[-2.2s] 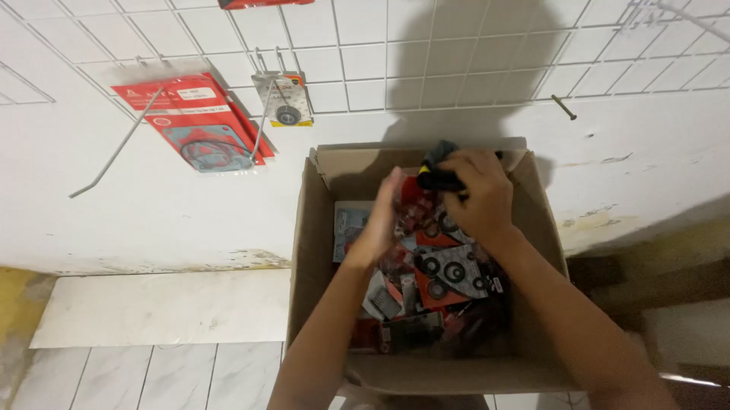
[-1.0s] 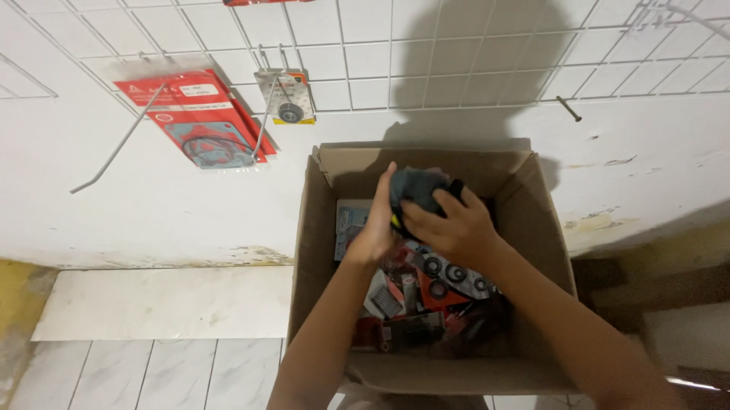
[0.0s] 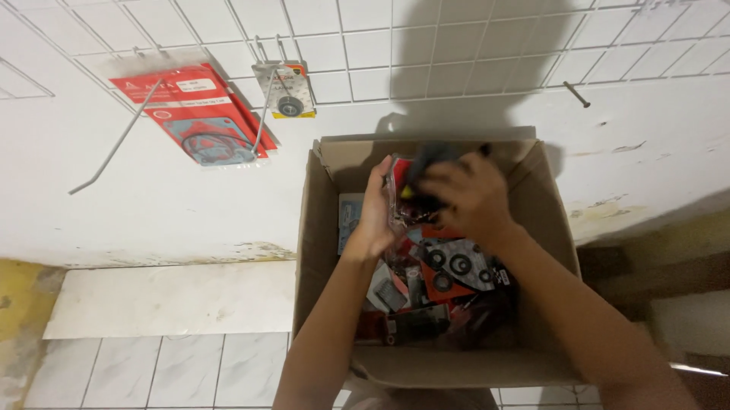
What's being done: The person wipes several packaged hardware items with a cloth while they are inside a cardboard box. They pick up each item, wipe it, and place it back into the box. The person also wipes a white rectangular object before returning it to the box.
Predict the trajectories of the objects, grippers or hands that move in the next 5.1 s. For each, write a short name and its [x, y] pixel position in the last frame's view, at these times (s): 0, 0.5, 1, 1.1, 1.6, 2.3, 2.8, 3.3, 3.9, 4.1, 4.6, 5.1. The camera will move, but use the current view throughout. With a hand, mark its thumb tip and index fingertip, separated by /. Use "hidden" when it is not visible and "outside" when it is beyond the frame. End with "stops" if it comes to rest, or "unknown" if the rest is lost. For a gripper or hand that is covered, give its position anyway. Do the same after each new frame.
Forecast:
dark grey and yellow cloth: [431, 173] [443, 163] [446, 166] [439, 172] [416, 202] [412, 202] [440, 161] [453, 184] [418, 187] [418, 182] [443, 159] [404, 207]
red blister pack of rollers: [406, 191] [416, 195] [396, 178] [388, 178] [390, 176] [397, 170] [410, 186] [418, 173] [429, 169] [419, 185] [420, 195] [425, 174]
left hand: [389, 160]/[419, 172] [393, 162]/[425, 174] [373, 142]/[402, 154] [362, 145]/[392, 152] [363, 152]/[398, 146] [376, 153]/[400, 155] [394, 143]/[414, 146] [400, 165]/[393, 160] [403, 174]/[410, 161] [395, 170]/[412, 163] [407, 170]/[421, 167] [389, 165]/[422, 165]
right hand: [441, 195]/[427, 184] [452, 180]/[439, 165] [442, 190]/[430, 175] [440, 200]/[426, 188] [423, 227]/[407, 217] [414, 233]/[408, 218] [450, 175]/[441, 161] [424, 180]/[432, 170] [435, 213]/[422, 186] [442, 197]/[425, 193] [457, 180]/[441, 155] [416, 235]/[390, 218]

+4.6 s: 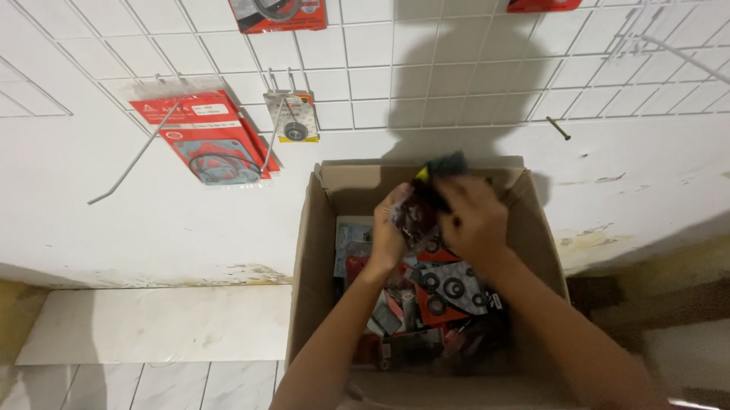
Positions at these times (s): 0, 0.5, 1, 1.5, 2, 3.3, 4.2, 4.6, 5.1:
dark grey and yellow cloth: [439, 182] [402, 226] [428, 187] [409, 217] [405, 212] [431, 191] [426, 196] [426, 193] [416, 201]
red blister pack of rollers: [417, 216] [421, 197] [383, 196] [401, 192] [417, 191] [410, 219] [387, 198] stops
left hand: [405, 192]/[418, 189] [388, 187]/[419, 188] [376, 186]/[383, 182] [385, 185]/[388, 181] [394, 184]/[405, 184] [408, 202]/[415, 188] [401, 192]/[410, 181] [372, 174]/[390, 179] [374, 182]/[381, 178]
right hand: [452, 202]/[438, 179] [414, 254]/[389, 237] [439, 208]/[420, 191] [423, 238]/[410, 224] [425, 240]/[403, 219] [438, 216]/[432, 196] [438, 213]/[424, 201] [437, 207]/[425, 196] [428, 223]/[420, 203]

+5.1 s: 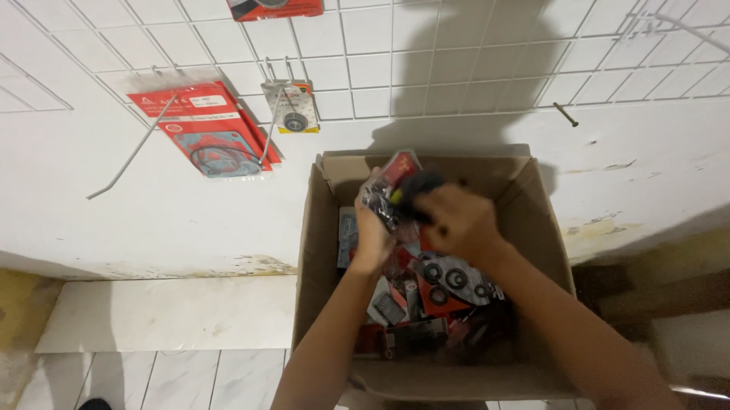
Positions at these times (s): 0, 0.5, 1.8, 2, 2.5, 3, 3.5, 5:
dark grey and yellow cloth: [416, 194] [407, 224] [439, 169] [405, 216] [422, 188] [395, 230] [414, 199] [422, 298]
red blister pack of rollers: [390, 188] [423, 192] [416, 210] [433, 193] [387, 197] [412, 193] [418, 196] [470, 5]
left hand: [373, 175]/[381, 170] [406, 186]/[422, 189] [400, 189]/[410, 180] [416, 217]/[429, 201] [376, 151]/[400, 175] [391, 183]/[404, 179] [401, 189]/[417, 184] [420, 57]/outside
right hand: [428, 215]/[420, 196] [409, 251]/[400, 237] [449, 188]/[442, 172] [415, 237]/[402, 219] [430, 204]/[425, 191] [399, 261]/[391, 246] [422, 232]/[414, 203] [507, 71]/outside

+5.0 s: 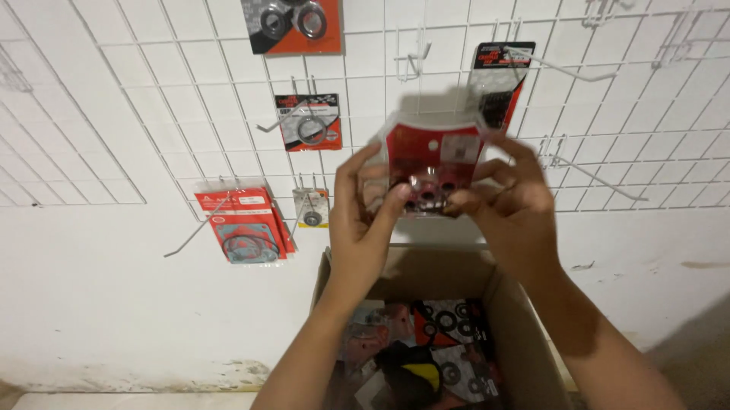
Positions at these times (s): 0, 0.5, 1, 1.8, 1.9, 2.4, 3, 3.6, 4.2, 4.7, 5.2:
dark grey and yellow cloth: [408, 374] [408, 374] [408, 374] [408, 374] [408, 374] [408, 374] [408, 374] [407, 381] [438, 359] [425, 332] [445, 299]
red blister pack of rollers: [431, 165] [447, 84] [445, 82] [423, 73] [423, 74] [419, 77] [418, 85] hidden hidden hidden hidden
black and orange chain packet: hidden hidden hidden hidden hidden hidden hidden hidden hidden [378, 398] [409, 315]
left hand: [405, 188]/[375, 144] [431, 142]/[387, 64] [432, 135]/[388, 62] [414, 103]/[381, 61] [414, 103]/[382, 61] [412, 106]/[380, 66] [420, 184]/[401, 151] [394, 331]/[397, 323] [383, 376]/[378, 351] [393, 368]/[389, 355] [403, 259]/[401, 258]
right hand: [456, 196]/[493, 132] [472, 119]/[521, 44] [469, 111]/[511, 39] [450, 97]/[470, 46] [449, 98]/[470, 47] [448, 101]/[460, 52] [443, 175]/[444, 152] [441, 398]/[407, 383] [449, 373]/[434, 343] [435, 343]/[427, 318] [424, 302]/[422, 283]

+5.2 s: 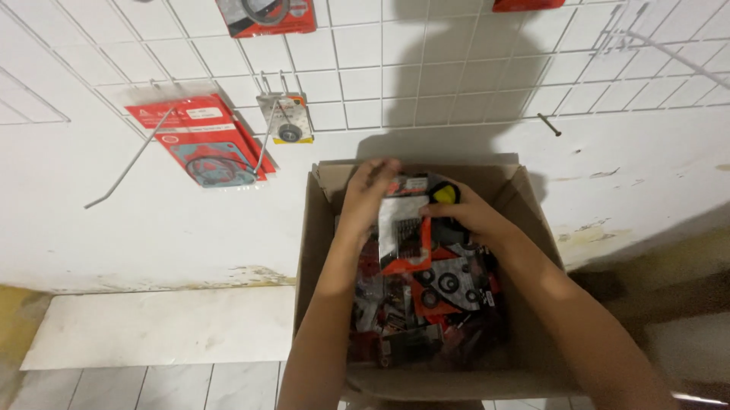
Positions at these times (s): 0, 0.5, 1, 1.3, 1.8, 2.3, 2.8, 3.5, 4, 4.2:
dark grey and yellow cloth: [447, 211] [418, 195] [418, 201] [414, 207] [425, 202] [429, 194] [417, 211] [417, 180] [404, 206] [405, 202]
black and orange chain packet: [405, 225] [400, 198] [402, 204] [402, 205] [403, 211] [404, 212] [406, 205] [401, 219] [398, 229] [398, 229]
left hand: [397, 165]/[394, 161] [380, 137]/[405, 153] [383, 176]/[416, 164] [390, 139]/[401, 156] [386, 173]/[420, 164] [381, 168]/[380, 176] [388, 174]/[432, 163] [373, 162]/[374, 173] [392, 168]/[400, 177] [391, 175]/[407, 181]
right hand: [421, 211]/[419, 188] [408, 223]/[415, 201] [417, 235]/[413, 198] [414, 247]/[404, 204] [418, 227]/[418, 199] [424, 218]/[423, 193] [408, 235]/[404, 207] [453, 194]/[412, 176] [420, 224]/[404, 226] [421, 215]/[406, 212]

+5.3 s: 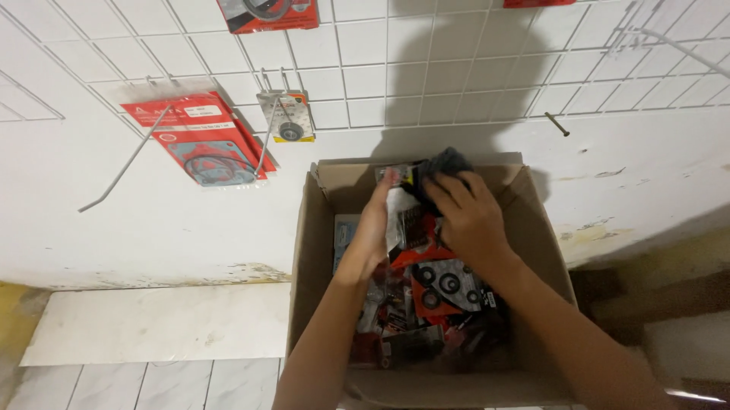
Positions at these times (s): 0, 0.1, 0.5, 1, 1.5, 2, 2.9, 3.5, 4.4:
dark grey and yellow cloth: [439, 177] [432, 191] [431, 185] [425, 199] [413, 220] [407, 223] [433, 210] [449, 203] [428, 197]
black and orange chain packet: [408, 219] [397, 202] [398, 202] [375, 197] [379, 191] [380, 187] [419, 190] [435, 203] [421, 204]
left hand: [390, 165]/[387, 172] [372, 150]/[384, 156] [366, 162]/[399, 163] [331, 173]/[363, 155] [325, 181]/[374, 155] [332, 178]/[402, 169] [407, 171]/[415, 167] [427, 195]/[434, 172] [404, 169]/[404, 167]
right hand: [452, 193]/[426, 181] [442, 210]/[421, 200] [450, 207]/[421, 189] [440, 220]/[414, 206] [430, 231]/[408, 230] [433, 241]/[404, 230] [428, 201]/[429, 189] [446, 182]/[453, 177] [450, 208]/[431, 189]

